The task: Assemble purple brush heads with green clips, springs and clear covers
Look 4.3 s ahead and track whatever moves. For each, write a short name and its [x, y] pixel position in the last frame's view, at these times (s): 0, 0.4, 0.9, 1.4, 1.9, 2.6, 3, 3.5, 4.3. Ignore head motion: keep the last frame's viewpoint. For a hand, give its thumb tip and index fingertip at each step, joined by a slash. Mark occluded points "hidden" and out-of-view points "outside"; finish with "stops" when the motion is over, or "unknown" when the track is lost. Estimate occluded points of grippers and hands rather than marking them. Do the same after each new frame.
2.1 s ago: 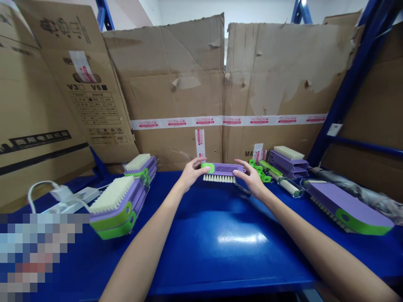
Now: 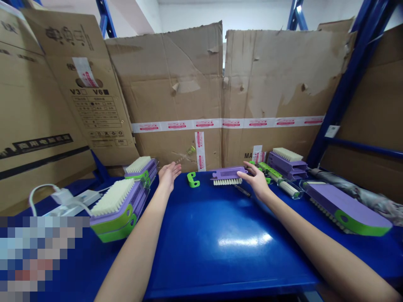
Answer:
purple brush head with white bristles: [228, 176] [217, 179] [212, 184] stops
wire spring with green tip: [183, 156] [196, 157] [213, 171] [217, 171] [219, 170] [218, 174] [211, 172] stops
left hand: [176, 161]/[175, 165] [186, 163]/[183, 163] [198, 162]/[196, 166] [202, 162]/[201, 169] [205, 169]/[204, 166] [200, 160]/[198, 174] stops
right hand: [238, 172]/[242, 162] [222, 187]/[228, 167] [229, 178]/[231, 165] [229, 178]/[231, 165] [234, 173]/[234, 166] [234, 175]/[235, 164] [257, 175]/[254, 167] [291, 180]/[289, 177] unknown

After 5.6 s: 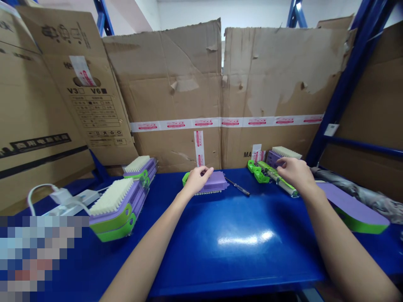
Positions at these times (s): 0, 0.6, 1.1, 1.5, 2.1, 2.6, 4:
green plastic clip: [186, 179] [186, 179] [186, 179] [186, 179] [186, 179] [187, 179] [233, 172]
left hand: [213, 168]/[212, 176] [213, 170]/[211, 177] [212, 171]/[212, 176] [212, 172]/[212, 176] [212, 172]/[212, 176] [188, 170]/[189, 173] [227, 180]/[224, 171]
right hand: [281, 169]/[276, 164] [285, 191]/[279, 188] [275, 187]/[284, 191] [276, 183]/[279, 187] [272, 183]/[272, 184] [251, 173]/[249, 171] [235, 176]/[238, 170]

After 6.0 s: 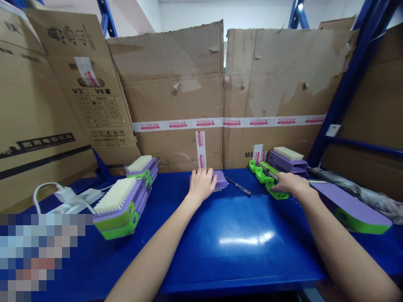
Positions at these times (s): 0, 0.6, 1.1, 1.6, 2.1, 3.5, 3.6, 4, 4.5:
purple brush head with white bristles: [211, 180] [211, 180] [211, 180] [211, 180] [211, 180] [206, 184] [208, 186] [217, 188] [217, 186]
left hand: [216, 176]/[212, 173] [216, 175]/[212, 173] [216, 175]/[212, 173] [215, 175]/[212, 173] [216, 175]/[212, 174] [203, 170]/[203, 182] [204, 171]/[205, 188] [213, 180]/[213, 177] [214, 189]/[213, 173]
right hand: [272, 189]/[277, 183] [271, 186]/[276, 182] [271, 186]/[275, 182] [270, 186]/[274, 183] [272, 189]/[272, 184] [232, 188]/[230, 168] [229, 194]/[226, 168] [227, 191]/[224, 172] [226, 190]/[224, 175]

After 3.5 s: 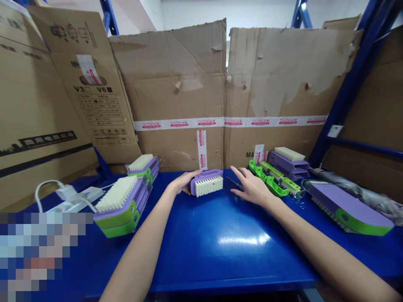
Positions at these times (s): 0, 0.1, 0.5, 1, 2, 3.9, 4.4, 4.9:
purple brush head with white bristles: [207, 183] [209, 185] [218, 187] [218, 185] [229, 181] hidden [223, 186] [227, 181]
purple brush head with green end: [349, 208] [349, 208] [349, 208] [349, 208] [349, 208] [206, 179] [204, 183] [203, 184]
left hand: [204, 169]/[203, 182] [205, 170]/[206, 188] [214, 179]/[214, 177] [215, 188]/[213, 173] [234, 198]/[230, 178] [201, 165]/[202, 169] [200, 166]/[198, 171] [199, 167]/[199, 173]
right hand: [233, 188]/[231, 168] [229, 194]/[227, 168] [228, 190]/[225, 171] [227, 190]/[225, 175] [252, 166]/[251, 160] [210, 174]/[216, 161] [220, 172]/[225, 172] [228, 172]/[227, 172]

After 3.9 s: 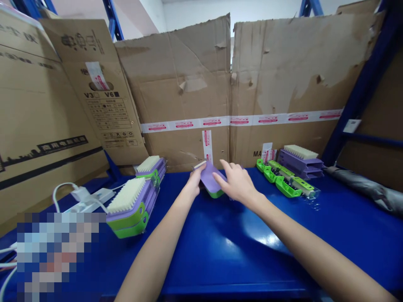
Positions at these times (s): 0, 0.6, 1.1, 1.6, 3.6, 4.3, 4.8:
purple brush head with white bristles: hidden [230, 186] [234, 181] [234, 182] [341, 195] [341, 195] [332, 190]
purple brush head with green end: [212, 180] [210, 184] [209, 185] [210, 189] [206, 191] stops
left hand: [206, 165]/[207, 169] [205, 167]/[204, 172] [204, 168]/[204, 173] [208, 169]/[206, 177] stops
right hand: [216, 174]/[222, 161] [226, 173]/[231, 172] [235, 172]/[233, 172] [229, 184]/[233, 173] unknown

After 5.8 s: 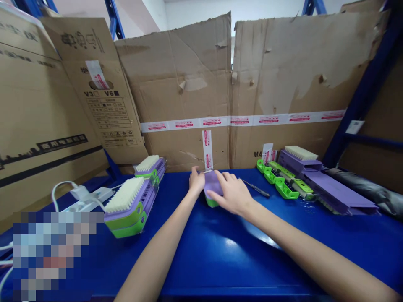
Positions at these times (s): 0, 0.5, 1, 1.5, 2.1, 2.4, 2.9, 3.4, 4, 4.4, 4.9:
purple brush head with green end: [212, 187] [219, 178] [215, 188] [215, 184] [212, 185] [204, 181] [205, 182] [204, 181] [204, 180] stops
small dark screwdriver: [257, 190] [257, 190] [257, 190] [257, 190] [257, 190] [257, 190] [257, 190] [257, 190] [248, 182] [247, 180] [248, 176]
left hand: [201, 172]/[199, 167] [205, 175]/[209, 170] [210, 169]/[204, 167] [219, 176]/[213, 172] [214, 178]/[212, 177] [206, 175]/[203, 173] [209, 174]/[206, 173] [209, 174]/[206, 173] [210, 174]/[206, 172] [213, 176]/[206, 170] [214, 177]/[207, 171]
right hand: [210, 190]/[214, 173] [231, 181]/[228, 168] [228, 178]/[227, 169] [223, 187]/[222, 171] [223, 197]/[219, 175] [223, 192]/[222, 174] [224, 194]/[224, 175] [223, 193]/[224, 175] [246, 183]/[246, 180] [248, 184]/[245, 180] [247, 177]/[245, 170]

